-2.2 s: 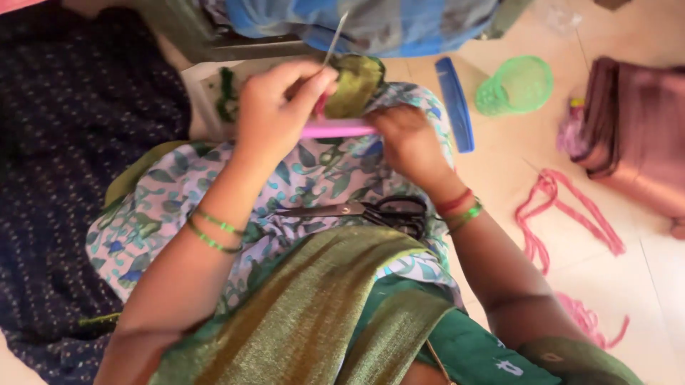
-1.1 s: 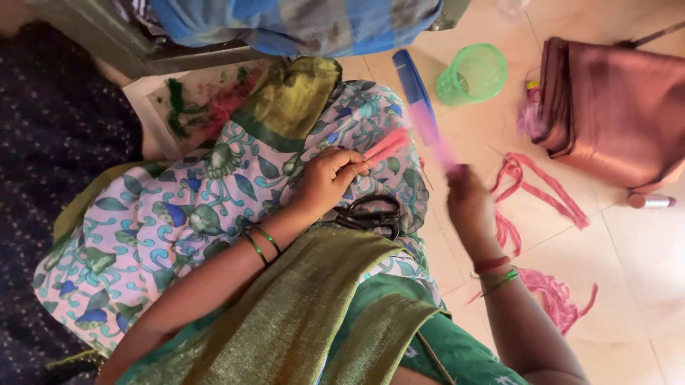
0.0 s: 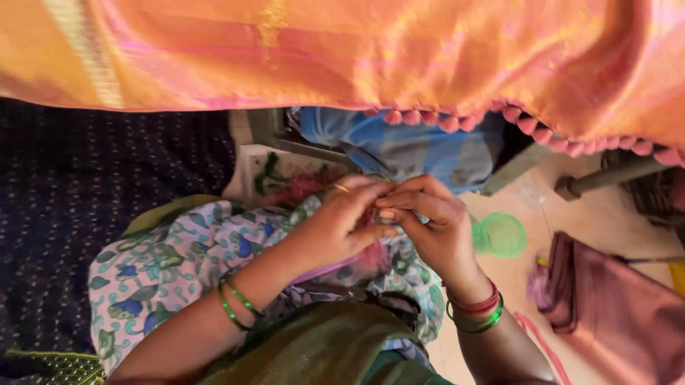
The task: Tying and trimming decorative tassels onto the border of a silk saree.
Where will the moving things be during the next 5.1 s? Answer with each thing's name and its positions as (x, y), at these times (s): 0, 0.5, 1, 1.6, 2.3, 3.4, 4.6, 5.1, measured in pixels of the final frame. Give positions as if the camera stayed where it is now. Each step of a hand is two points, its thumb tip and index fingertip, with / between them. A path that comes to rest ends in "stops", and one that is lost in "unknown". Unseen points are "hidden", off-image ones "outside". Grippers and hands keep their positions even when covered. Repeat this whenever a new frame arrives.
pink silk thread bundle with needle: (374, 244) (400, 190) (366, 173) (359, 183) hidden (357, 148) (356, 156) (369, 151)
left hand: (388, 224)/(388, 200) (352, 196)/(347, 184) (352, 149)/(362, 144) (358, 153)/(360, 145) (361, 146)/(376, 141) (357, 122)/(374, 125) (350, 155)/(360, 162) (369, 128)/(369, 144)
right hand: (388, 210)/(385, 201) (467, 159)/(462, 159) (378, 162)/(374, 162) (371, 161)/(365, 165) (415, 152)/(414, 153) (433, 89)/(447, 92) (369, 126)/(359, 133) (378, 156)/(360, 162)

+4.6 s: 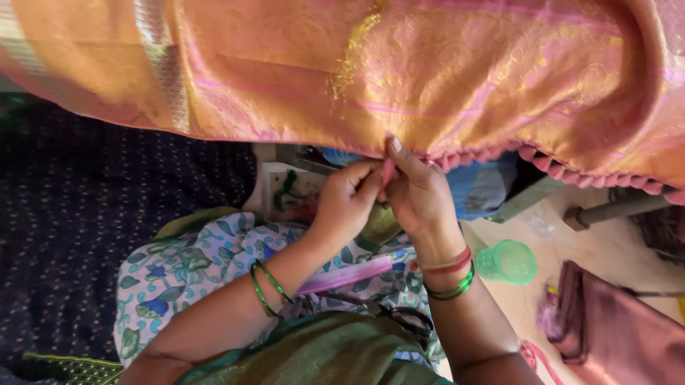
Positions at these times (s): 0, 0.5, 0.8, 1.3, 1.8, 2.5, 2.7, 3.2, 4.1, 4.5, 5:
pink silk thread bundle with needle: (387, 171) (400, 167) (410, 178) (416, 189) (393, 178) (404, 173) (400, 169) (397, 182) (412, 179) (395, 173) (392, 184)
left hand: (382, 170)/(390, 177) (403, 146)/(401, 160) (407, 152)/(411, 140) (384, 167)/(406, 150) (398, 168)/(407, 175) (408, 158)/(414, 157) (402, 166)/(400, 161) (405, 162)/(412, 170) (410, 162)/(412, 171) (393, 149)/(401, 158) (398, 164)/(403, 171)
right hand: (403, 143)/(393, 149) (409, 173)/(391, 178) (414, 194)/(396, 200) (432, 174)/(407, 188) (391, 198)/(380, 200) (404, 170)/(401, 157) (411, 158)/(411, 141) (406, 174)/(394, 172) (415, 198)/(411, 198) (661, 239)/(660, 236) (400, 205)/(387, 163)

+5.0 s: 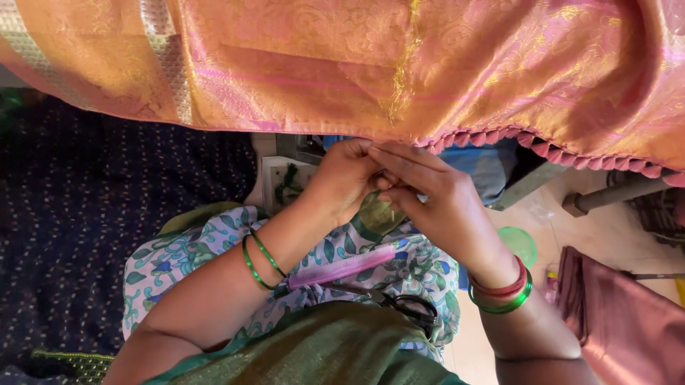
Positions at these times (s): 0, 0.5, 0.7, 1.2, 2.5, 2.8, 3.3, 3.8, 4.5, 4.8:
pink silk thread bundle with needle: (383, 174) (392, 166) (395, 167) (389, 161) (389, 161) (387, 169) (376, 142) (360, 148) (373, 156) (371, 149)
left hand: (389, 155)/(394, 161) (392, 145)/(400, 150) (401, 154)/(403, 156) (390, 142)/(395, 149) (387, 140)/(396, 145) (394, 152)/(395, 162) (374, 148)/(386, 145) (368, 142)/(368, 135) (372, 153)/(375, 149) (370, 155)/(371, 155)
right hand: (392, 194)/(377, 152) (421, 204)/(431, 168) (416, 191)/(417, 165) (444, 197)/(449, 182) (433, 205)/(436, 181) (438, 146)/(439, 143) (360, 137)/(351, 124) (364, 113)/(356, 108) (392, 204)/(383, 198) (362, 132)/(345, 116)

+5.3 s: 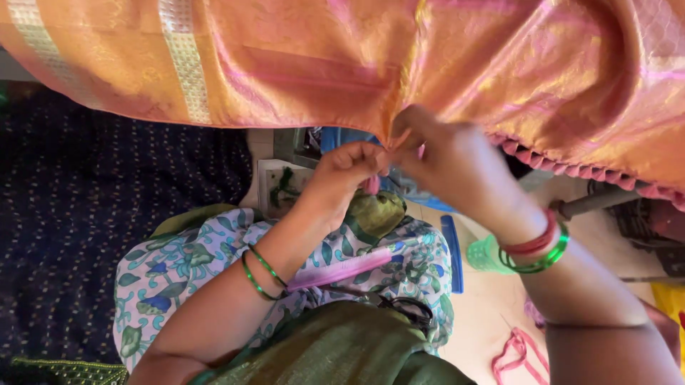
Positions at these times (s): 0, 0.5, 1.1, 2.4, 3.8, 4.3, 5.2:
pink silk thread bundle with needle: (372, 180) (385, 161) (397, 160) (414, 161) stops
left hand: (382, 157)/(381, 160) (383, 161)/(382, 157) (388, 161)/(388, 160) (358, 131)/(360, 137) (387, 166)/(385, 159) (371, 157)/(371, 157) (389, 183)/(392, 176)
right hand: (396, 144)/(401, 138) (409, 156)/(397, 153) (408, 152)/(409, 149) (391, 149)/(394, 157) (404, 167)/(404, 160) (390, 157)/(386, 142) (413, 141)/(416, 140)

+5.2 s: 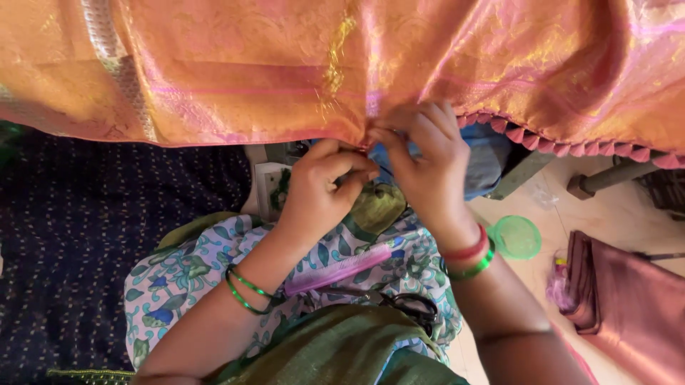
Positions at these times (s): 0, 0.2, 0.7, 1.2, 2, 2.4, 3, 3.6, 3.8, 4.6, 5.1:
pink silk thread bundle with needle: (365, 158) (365, 158) (365, 158) (365, 158) (365, 158) (365, 158) (365, 158) (365, 158) (365, 158) (365, 158) (310, 147)
left hand: (366, 174)/(368, 167) (374, 180)/(371, 167) (345, 150)/(351, 141) (339, 152)/(340, 145) (357, 139)/(358, 134) (352, 139)/(350, 140) (357, 151)/(351, 150) (337, 131)/(334, 134) (327, 144)/(321, 145) (350, 162)/(348, 162) (347, 136)/(348, 137)
right hand: (383, 128)/(385, 128) (374, 163)/(376, 164) (387, 150)/(390, 147) (388, 150)/(384, 144) (377, 164)/(375, 154) (370, 134)/(369, 107) (378, 150)/(372, 137) (383, 144)/(389, 143) (379, 154)/(381, 152) (392, 149)/(388, 147) (405, 315)/(395, 301)

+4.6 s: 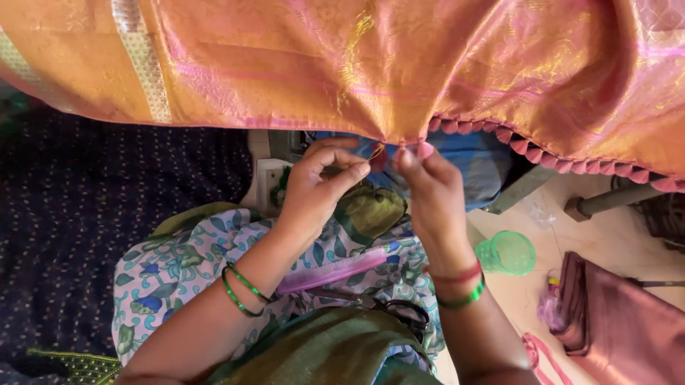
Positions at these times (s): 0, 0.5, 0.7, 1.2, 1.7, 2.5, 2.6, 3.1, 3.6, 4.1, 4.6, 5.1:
black-handled scissors: (378, 304) (375, 307) (393, 313) (453, 251) (434, 218) (499, 210) (495, 206) (495, 205) (460, 180) (429, 163) (438, 186) (373, 299)
pink silk thread bundle with needle: (377, 159) (343, 151) (316, 158) (330, 150) (329, 147) (349, 155) (350, 156) (329, 166) (346, 162) (344, 161) (330, 161) (294, 180)
left hand: (364, 168)/(362, 167) (365, 141)/(365, 142) (361, 144)/(359, 148) (362, 133)/(363, 134) (348, 139)/(340, 145) (396, 131)/(411, 103) (396, 133)/(412, 108) (382, 121)/(396, 121) (372, 141)/(382, 146) (371, 141)/(381, 145) (357, 143)/(365, 150) (316, 162)/(328, 163)
right hand: (407, 159)/(402, 156) (401, 325)/(392, 310) (429, 352)/(415, 320) (469, 307)/(468, 299) (457, 264)/(465, 261) (533, 261)/(544, 246) (528, 256)/(541, 241) (524, 262)/(539, 244) (487, 229)/(511, 197) (460, 211)/(487, 175) (464, 231)/(494, 206) (406, 310)/(390, 288)

